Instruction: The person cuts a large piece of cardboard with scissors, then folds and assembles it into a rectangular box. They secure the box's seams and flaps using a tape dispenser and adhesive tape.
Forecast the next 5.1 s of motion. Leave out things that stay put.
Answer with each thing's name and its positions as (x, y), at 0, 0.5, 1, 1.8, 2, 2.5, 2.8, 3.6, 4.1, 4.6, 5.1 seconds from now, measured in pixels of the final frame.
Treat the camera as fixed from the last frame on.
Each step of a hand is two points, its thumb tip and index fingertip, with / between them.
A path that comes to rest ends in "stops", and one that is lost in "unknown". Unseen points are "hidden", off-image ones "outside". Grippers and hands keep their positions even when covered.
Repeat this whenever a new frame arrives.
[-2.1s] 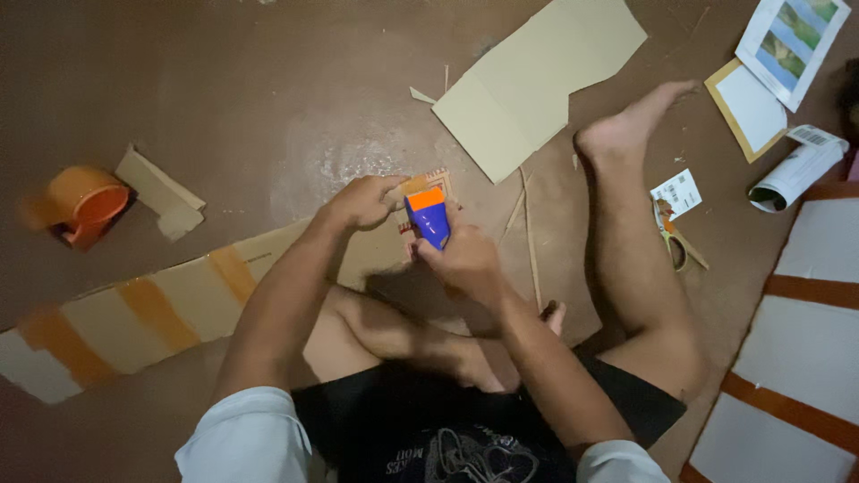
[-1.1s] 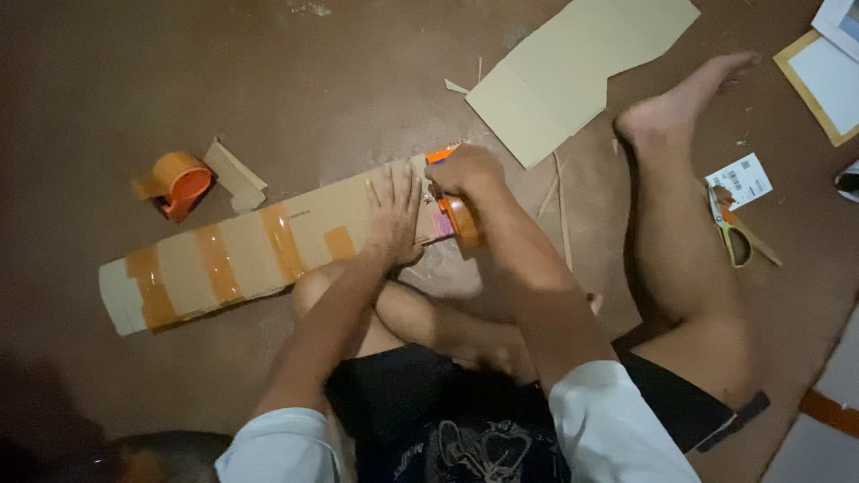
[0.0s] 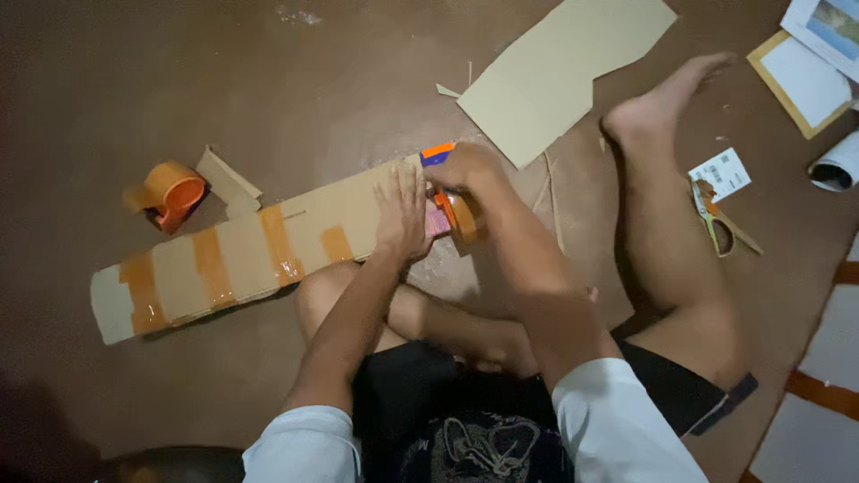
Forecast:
long taped cardboard box: (279, 246) (279, 248) (286, 245) (285, 241) (281, 240) (281, 230) (279, 239) (281, 218) stops
blue and orange tape dispenser: (450, 192) (461, 218) (470, 261) (467, 259) (468, 257) (467, 245) (465, 231) (435, 135) (437, 144) (458, 193) (459, 205)
left hand: (434, 228)/(423, 158) (432, 218)/(425, 158) (437, 224)/(426, 160) (434, 227)/(425, 161) (435, 228)/(434, 163) (425, 213)/(452, 166) (432, 209)/(450, 169) (438, 182)/(402, 113) (449, 194)/(408, 111) stops
right hand: (409, 177)/(435, 178) (432, 219)/(463, 178) (451, 270)/(486, 219) (448, 266)/(476, 224) (447, 264)/(481, 215) (448, 259)/(483, 205) (448, 247)/(480, 195) (397, 124)/(426, 130) (395, 134)/(432, 134) (440, 205)/(469, 159) (439, 219)/(470, 170)

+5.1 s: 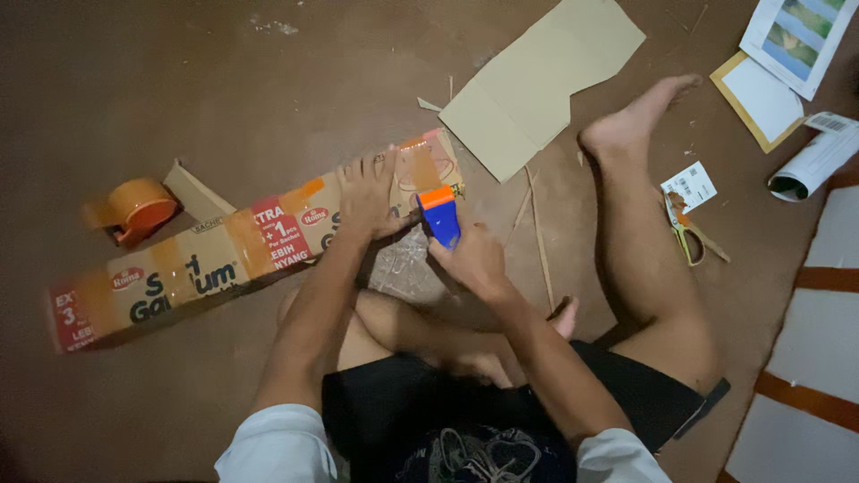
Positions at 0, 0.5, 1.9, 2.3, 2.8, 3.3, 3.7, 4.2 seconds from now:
long taped cardboard box: (263, 241) (272, 250) (272, 253) (271, 250) (271, 246) (254, 270) (239, 284) (243, 278)
blue and orange tape dispenser: (443, 221) (435, 207) (444, 225) (443, 223) (445, 223) (437, 199) (414, 214) (418, 216)
left hand: (431, 212)/(396, 128) (426, 214)/(400, 146) (394, 239)/(414, 181) (337, 246)/(339, 200) (283, 289)/(292, 238) (260, 321)/(256, 226) (261, 325)/(248, 236) (401, 231)/(378, 159)
right hand: (423, 235)/(453, 185) (418, 216)/(445, 172) (421, 224)/(445, 188) (424, 226)/(448, 189) (420, 227)/(450, 188) (391, 185)/(426, 182) (371, 205)/(404, 195) (372, 207)/(410, 204)

